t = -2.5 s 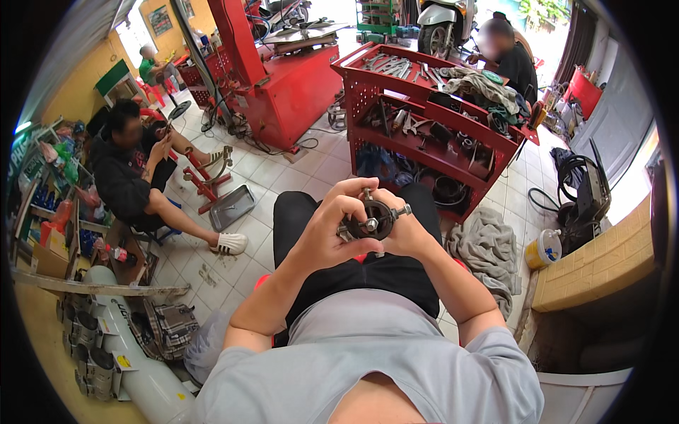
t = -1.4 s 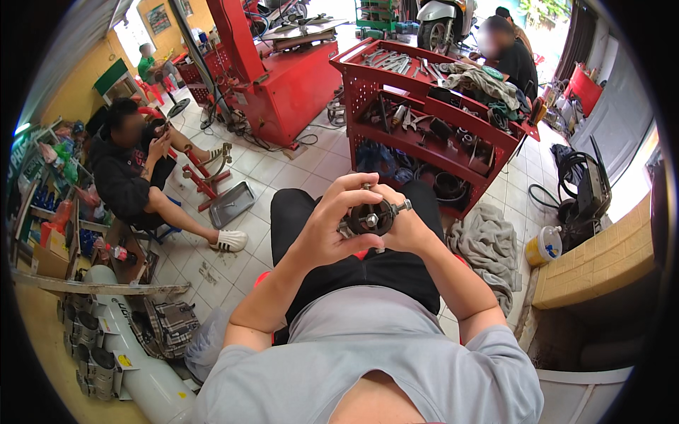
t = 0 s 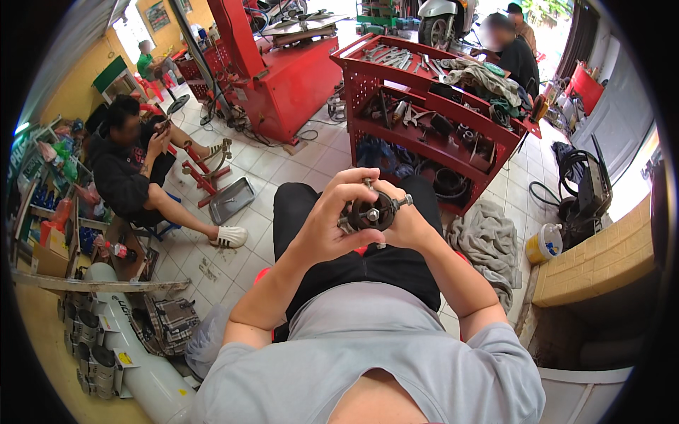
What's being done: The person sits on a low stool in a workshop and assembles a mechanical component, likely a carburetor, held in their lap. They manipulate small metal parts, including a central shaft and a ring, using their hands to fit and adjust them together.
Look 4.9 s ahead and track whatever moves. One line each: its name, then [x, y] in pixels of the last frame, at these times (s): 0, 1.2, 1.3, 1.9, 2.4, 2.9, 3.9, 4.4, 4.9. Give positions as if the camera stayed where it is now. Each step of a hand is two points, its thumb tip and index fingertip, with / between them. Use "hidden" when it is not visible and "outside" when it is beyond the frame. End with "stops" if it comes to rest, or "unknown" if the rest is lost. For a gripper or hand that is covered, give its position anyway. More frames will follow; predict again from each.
metal ring puller assembly with bolts: [372, 211] [374, 213] [373, 212] [373, 211] [373, 212] [373, 209] [375, 207] [376, 200] [388, 184]
small silver nut: [372, 215] [375, 215] [374, 215] [373, 215] [374, 215] [374, 212] [375, 211] [372, 203] [388, 182]
left hand: [384, 245]/[376, 198] [385, 242]/[380, 194] [383, 245]/[379, 199] [384, 243]/[375, 199] [383, 243]/[378, 195] [383, 242]/[378, 194] [384, 239]/[379, 189] [382, 229]/[373, 182] [358, 190]/[352, 182]
right hand: [362, 237]/[359, 200] [362, 231]/[360, 196] [362, 235]/[358, 197] [363, 232]/[362, 199] [363, 232]/[360, 197] [363, 231]/[361, 197] [365, 227]/[359, 192] [364, 215]/[366, 186] [375, 205]/[373, 181]

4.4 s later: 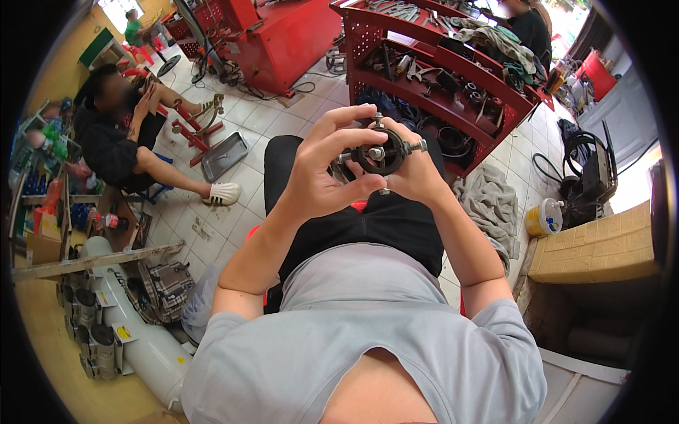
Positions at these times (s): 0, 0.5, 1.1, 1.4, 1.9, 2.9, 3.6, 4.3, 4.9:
metal ring puller assembly with bolts: [379, 152] [393, 135] [393, 136] [385, 137] [370, 153] [359, 163] [373, 153] [355, 174] [370, 159]
small silver nut: [377, 154] [393, 133] [392, 135] [382, 133] [362, 154] [349, 171] [367, 152] [344, 185] [356, 160]
left hand: [386, 185]/[378, 130] [359, 139]/[353, 130] [356, 144]/[349, 134] [362, 139]/[348, 108] [379, 173]/[374, 133] [380, 179]/[360, 123] [366, 164]/[351, 124] [386, 192]/[373, 127] [393, 201]/[378, 110]
right hand: [364, 168]/[368, 137] [377, 157]/[377, 131] [367, 160]/[373, 133] [367, 162]/[371, 134] [364, 175]/[364, 145] [364, 185]/[355, 149] [368, 173]/[368, 140] [355, 183]/[351, 156] [362, 174]/[361, 140]

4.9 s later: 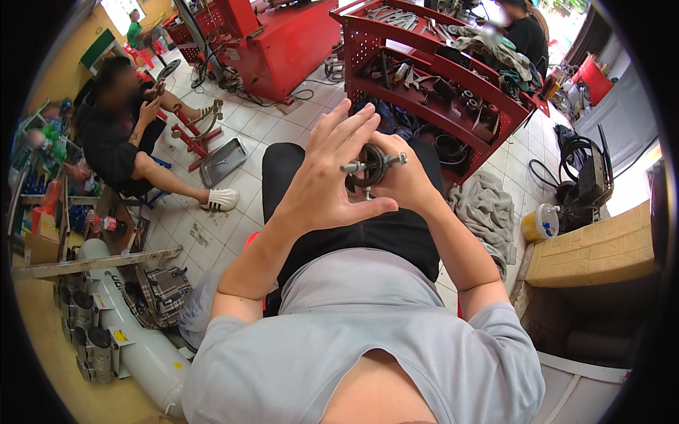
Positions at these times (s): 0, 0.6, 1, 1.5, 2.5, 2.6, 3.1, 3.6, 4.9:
metal ring puller assembly with bolts: [369, 166] [397, 128] [386, 142] [379, 159] [389, 133] [395, 130] [385, 139] [369, 160] [375, 148]
small silver nut: [355, 167] [395, 117] [381, 138] [374, 155] [381, 123] [387, 116] [375, 128] [354, 157] [363, 139]
left hand: [392, 207]/[377, 118] [394, 197]/[380, 119] [355, 146]/[353, 136] [371, 167]/[362, 145] [393, 203]/[376, 118] [394, 201]/[378, 117] [366, 158]/[363, 133] [373, 164]/[351, 139] [360, 150]/[351, 138]
right hand: [361, 181]/[360, 148] [377, 154]/[381, 127] [370, 163]/[374, 141] [362, 185]/[364, 155] [379, 158]/[379, 130] [381, 151]/[385, 125] [375, 160]/[377, 134] [364, 180]/[365, 149] [367, 169]/[370, 143]

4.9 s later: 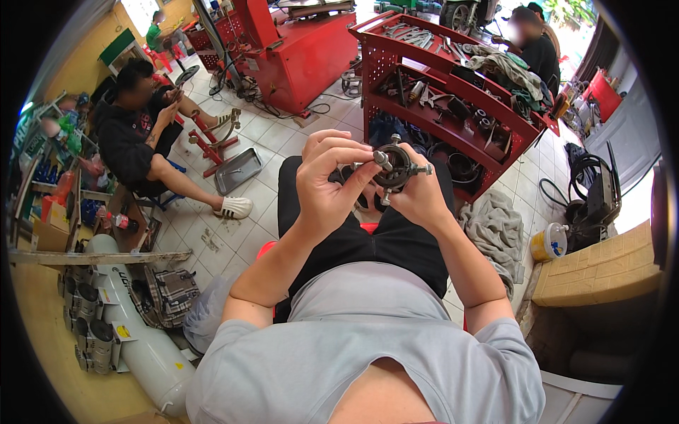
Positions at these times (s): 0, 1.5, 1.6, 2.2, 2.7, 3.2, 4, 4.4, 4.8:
metal ring puller assembly with bolts: [390, 166] [391, 167] [390, 168] [367, 191] [394, 164] [387, 169] [369, 189] [386, 167] [389, 167]
small silver nut: [380, 158] [380, 159] [378, 160] [346, 198] [384, 152] [374, 161] [348, 191] [371, 158] [372, 156]
left hand: [377, 168]/[368, 156] [372, 165]/[370, 151] [371, 166]/[368, 151] [395, 203]/[383, 143] [398, 204]/[386, 135] [372, 170]/[369, 150] [398, 216]/[384, 137] [393, 197]/[381, 131] [370, 165]/[374, 143]
right hand: [382, 187]/[386, 161] [381, 187]/[385, 160] [379, 189]/[383, 162] [369, 202]/[370, 175] [383, 183]/[391, 157] [378, 190]/[386, 162] [370, 199]/[374, 172] [383, 188]/[388, 157] [382, 185]/[390, 156]

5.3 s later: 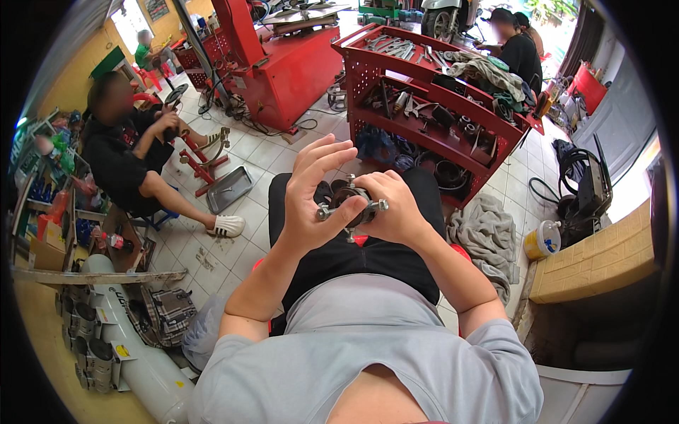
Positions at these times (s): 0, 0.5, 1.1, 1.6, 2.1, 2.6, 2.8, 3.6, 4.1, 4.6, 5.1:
metal ring puller assembly with bolts: [350, 205] [366, 185] [371, 180] [349, 205] [374, 176] [371, 180] [370, 180] [385, 170] [372, 137] [370, 124] [388, 139]
small silver nut: [324, 213] [341, 181] [350, 172] [317, 210] [350, 164] [346, 169] [345, 174] hidden hidden hidden hidden
left hand: [366, 204]/[351, 152] [373, 211]/[358, 145] [353, 182]/[347, 157] [362, 204]/[347, 148] [368, 205]/[353, 143] [342, 174]/[339, 153] [349, 185]/[343, 160] [335, 158]/[336, 144] [319, 131]/[327, 129] [341, 149]/[343, 148] [363, 178]/[365, 179]
right hand: [355, 214]/[355, 187] [365, 201]/[369, 170] [366, 200]/[372, 170] [355, 214]/[356, 186] [369, 196]/[376, 165] [367, 200]/[373, 167] [368, 199]/[374, 167] [372, 191]/[382, 162] [356, 162]/[360, 152] [355, 141]/[362, 139] [372, 151]/[377, 149]

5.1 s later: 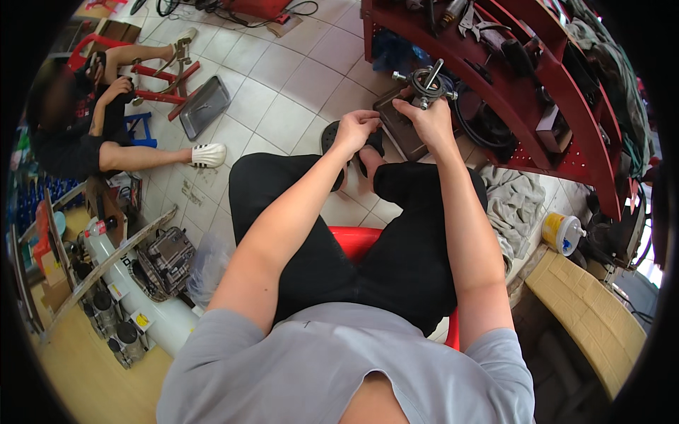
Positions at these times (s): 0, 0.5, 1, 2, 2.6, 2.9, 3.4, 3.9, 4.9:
metal ring puller assembly with bolts: [428, 86] [438, 110] [414, 120] [374, 132] [373, 131] [385, 120] [397, 99] [341, 190] [338, 219]
left hand: [377, 119]/[379, 115] [383, 132]/[383, 132] [380, 129]/[381, 127] [379, 142]/[378, 134] [382, 141]/[380, 132] [385, 136]/[383, 127] [358, 88]/[381, 100] [370, 212]/[370, 179] [356, 220]/[340, 203]
right hand: [396, 103]/[405, 96] [402, 121]/[413, 107] [383, 128]/[394, 114] [359, 137]/[372, 120] [359, 136]/[371, 118] [371, 127]/[380, 113] [383, 118]/[384, 107] [343, 220]/[367, 159] [365, 239]/[363, 247]

